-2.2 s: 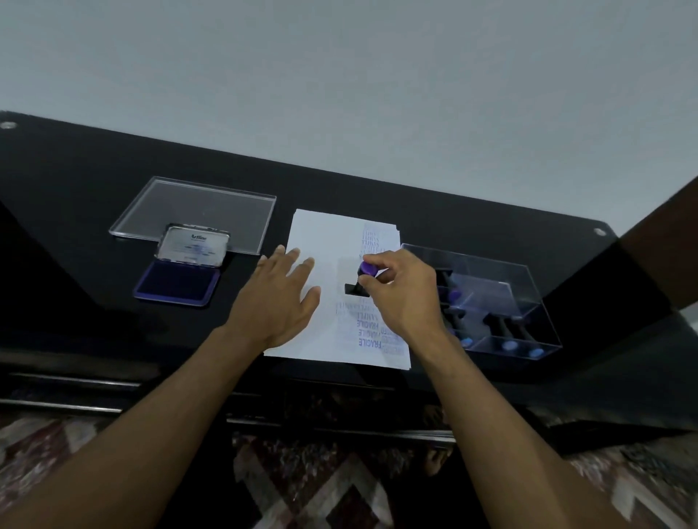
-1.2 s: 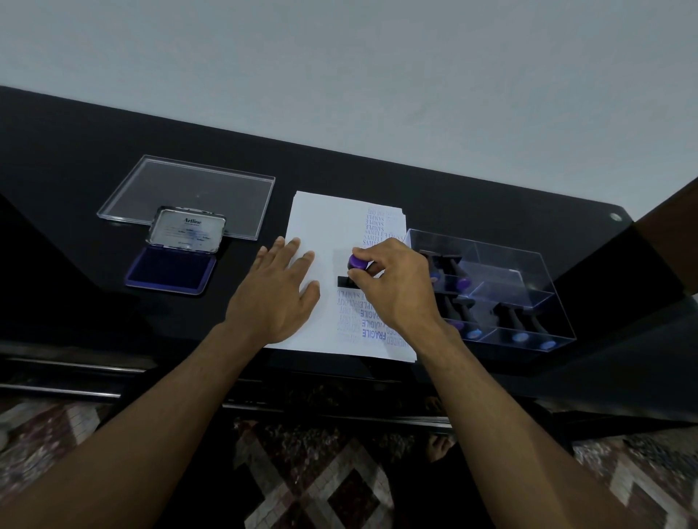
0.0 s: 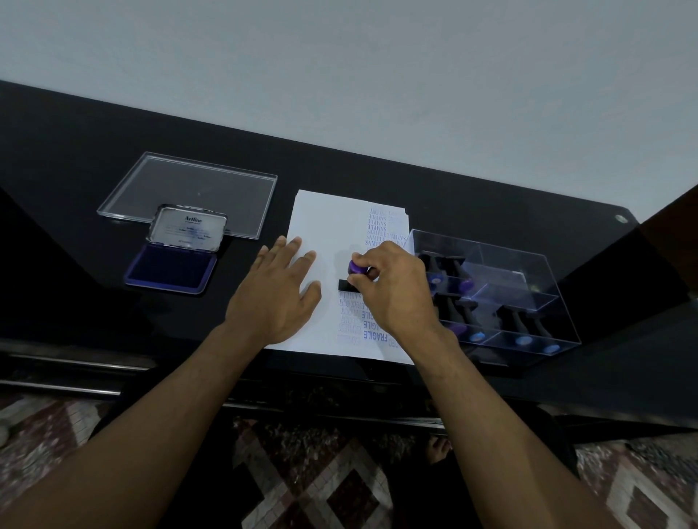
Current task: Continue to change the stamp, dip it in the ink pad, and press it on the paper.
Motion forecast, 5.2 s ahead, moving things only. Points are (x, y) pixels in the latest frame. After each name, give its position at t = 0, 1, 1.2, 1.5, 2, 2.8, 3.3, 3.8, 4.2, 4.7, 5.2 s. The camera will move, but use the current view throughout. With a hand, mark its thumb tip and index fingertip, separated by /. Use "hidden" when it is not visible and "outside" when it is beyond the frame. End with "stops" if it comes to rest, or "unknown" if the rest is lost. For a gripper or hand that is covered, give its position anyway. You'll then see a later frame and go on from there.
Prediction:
black stamp with purple knob: (356, 276) (356, 275) (356, 275) (356, 275) (356, 275) (378, 261) (378, 263) (329, 258) (214, 242) (147, 245) (150, 249)
left hand: (316, 282)/(309, 251) (316, 281)/(309, 250) (316, 281)/(309, 250) (316, 282)/(309, 250) (316, 281)/(308, 249) (315, 282)/(309, 249) (316, 281)/(309, 249) (265, 271)/(252, 233) (150, 282)/(129, 245) (113, 281)/(89, 246) (113, 285)/(104, 260)
right hand: (353, 273)/(357, 256) (352, 269)/(357, 255) (351, 270)/(357, 255) (352, 271)/(357, 257) (352, 271)/(357, 257) (383, 254)/(391, 241) (384, 255)/(392, 242) (333, 249)/(341, 230) (213, 241)/(217, 217) (147, 238)/(149, 219) (152, 244)/(152, 229)

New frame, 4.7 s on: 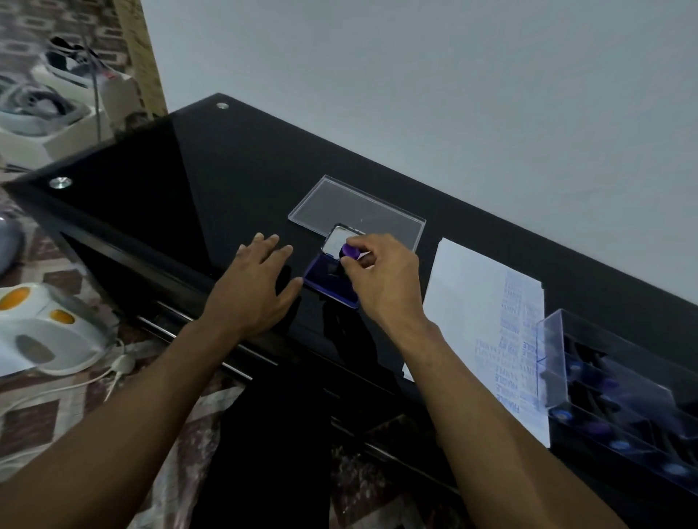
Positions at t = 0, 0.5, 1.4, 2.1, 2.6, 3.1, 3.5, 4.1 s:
black stamp with purple knob: (344, 260) (341, 262) (341, 263) (341, 264) (345, 262) (440, 285) (505, 319) (506, 328)
left hand: (299, 278)/(286, 244) (299, 281)/(288, 256) (300, 280)/(288, 254) (300, 280)/(288, 254) (300, 280)/(289, 250) (393, 290)/(385, 256) (457, 320)/(453, 283) (471, 330)/(460, 302)
right hand: (347, 254)/(351, 239) (345, 259)/(345, 246) (342, 260)/(343, 247) (343, 261)/(346, 246) (347, 260)/(350, 239) (444, 280)/(448, 263) (512, 312)/(514, 300) (510, 320)/(515, 308)

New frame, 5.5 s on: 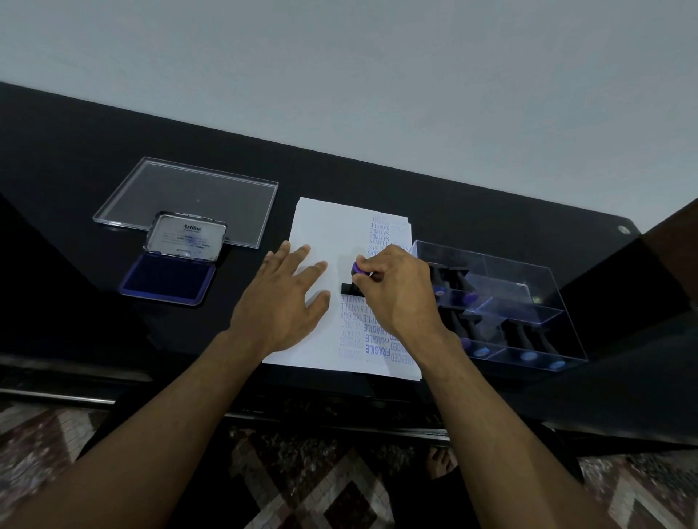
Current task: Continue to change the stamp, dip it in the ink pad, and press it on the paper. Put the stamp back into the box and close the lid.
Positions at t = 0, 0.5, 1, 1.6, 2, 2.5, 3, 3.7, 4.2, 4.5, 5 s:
black stamp with purple knob: (357, 279) (356, 280) (356, 280) (356, 280) (384, 265) (392, 265) (389, 267) (486, 275) (541, 303) (523, 323) (506, 326)
left hand: (326, 290)/(321, 261) (326, 291)/(320, 262) (326, 290)/(320, 261) (326, 290)/(320, 261) (326, 290)/(321, 261) (327, 290)/(321, 260) (327, 291)/(321, 261) (433, 293)/(423, 258) (493, 306)/(480, 275) (492, 314)/(478, 289) (486, 312)/(479, 291)
right hand: (359, 266)/(360, 259) (359, 267)/(358, 260) (358, 267)/(357, 264) (359, 268)/(358, 261) (394, 258)/(401, 245) (407, 261)/(415, 248) (406, 261)/(413, 247) (507, 278)/(513, 261) (568, 302)/(572, 288) (526, 326)/(537, 318) (519, 333)/(516, 334)

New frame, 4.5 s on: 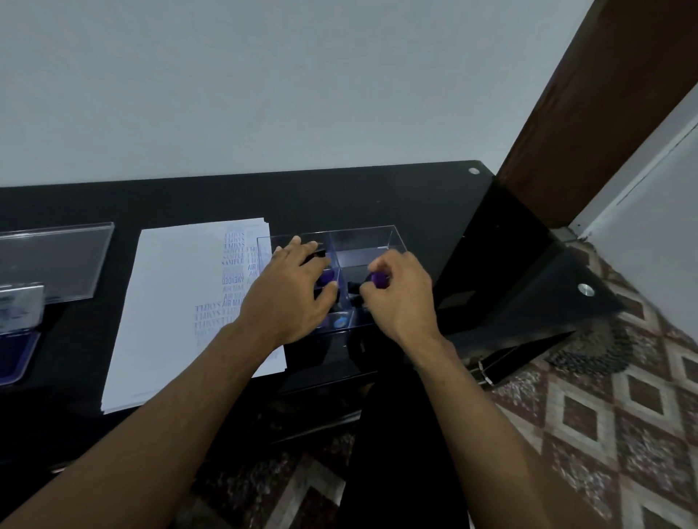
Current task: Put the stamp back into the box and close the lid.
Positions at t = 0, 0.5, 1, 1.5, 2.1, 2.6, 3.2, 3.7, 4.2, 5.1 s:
black stamp with purple knob: (371, 282) (363, 290) (365, 299) (368, 307) stops
Artline ink pad: (14, 333) (14, 333) (14, 333) (14, 333) (14, 333) (14, 334) (15, 333) (8, 345) (19, 350) (93, 310)
left hand: (332, 285)/(325, 265) (330, 284)/(326, 267) (320, 284)/(314, 262) (161, 320)/(153, 281) outside outside outside outside outside outside
right hand: (366, 285)/(370, 275) (369, 293)/(364, 295) (361, 287)/(360, 298) (204, 318)/(224, 281) outside outside outside outside outside (68, 332)/(80, 296)

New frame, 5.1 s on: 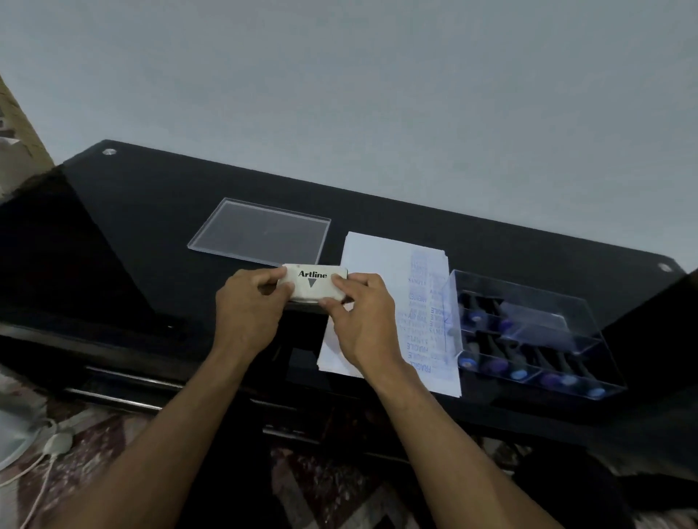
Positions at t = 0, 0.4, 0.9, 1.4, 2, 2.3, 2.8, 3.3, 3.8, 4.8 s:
Artline ink pad: (313, 284) (431, 288) (532, 301) (541, 309) (540, 314) (541, 322) (548, 325) stops
left hand: (287, 280)/(281, 267) (418, 283)/(411, 269) (530, 297)/(517, 281) (542, 302)/(531, 285) (548, 312)/(533, 292) (539, 316)/(532, 302) (497, 310)/(491, 286) (353, 289)/(343, 261) (236, 260)/(215, 235) (245, 238)/(223, 217)
right hand: (327, 298)/(338, 274) (455, 308)/(464, 286) (561, 321)/(568, 303) (580, 338)/(591, 348) (571, 329)/(571, 344) (574, 326)/(587, 347) (536, 320)/(535, 319) (382, 291)/(394, 266) (271, 265)/(300, 236) (285, 239)/(302, 236)

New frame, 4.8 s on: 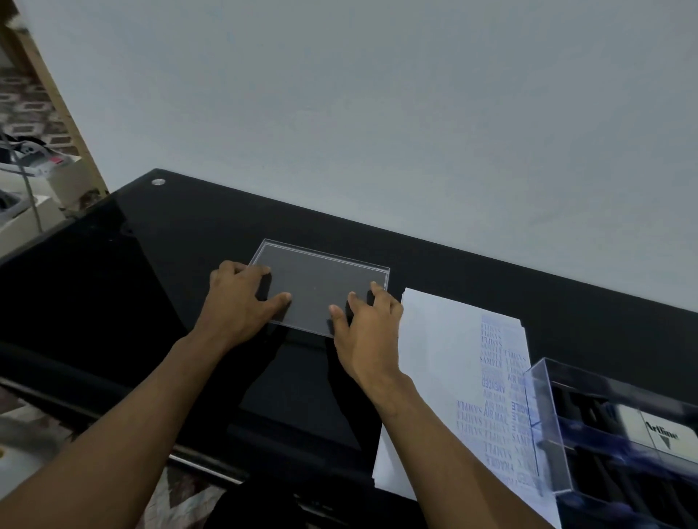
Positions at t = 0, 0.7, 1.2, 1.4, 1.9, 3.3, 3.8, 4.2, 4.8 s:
black stamp with purple knob: (691, 528) (691, 528) (691, 528) (691, 528) (691, 528) (695, 525) (646, 399) (628, 346) (623, 332)
Artline ink pad: (662, 438) (662, 438) (662, 438) (662, 438) (662, 438) (686, 446) (648, 349) (634, 308) (630, 296)
clear plastic lid: (316, 288) (458, 354) (603, 426) (615, 427) (616, 429) (636, 437) (612, 342) (605, 300) (602, 287)
clear compartment box of stamps: (622, 453) (622, 453) (622, 453) (622, 453) (622, 453) (647, 457) (616, 356) (605, 312) (601, 299)
left hand: (289, 296)/(265, 268) (457, 375)/(419, 328) (628, 447)/(573, 388) (649, 453)/(594, 397) (648, 449)/(592, 399) (604, 443)/(558, 393) (567, 339)/(578, 323) (559, 299)/(571, 287) (555, 288)/(562, 278)
right hand: (334, 303)/(351, 295) (537, 401)/(545, 382) outside outside outside outside (694, 374)/outside (668, 321)/(679, 311) (659, 307)/(669, 296)

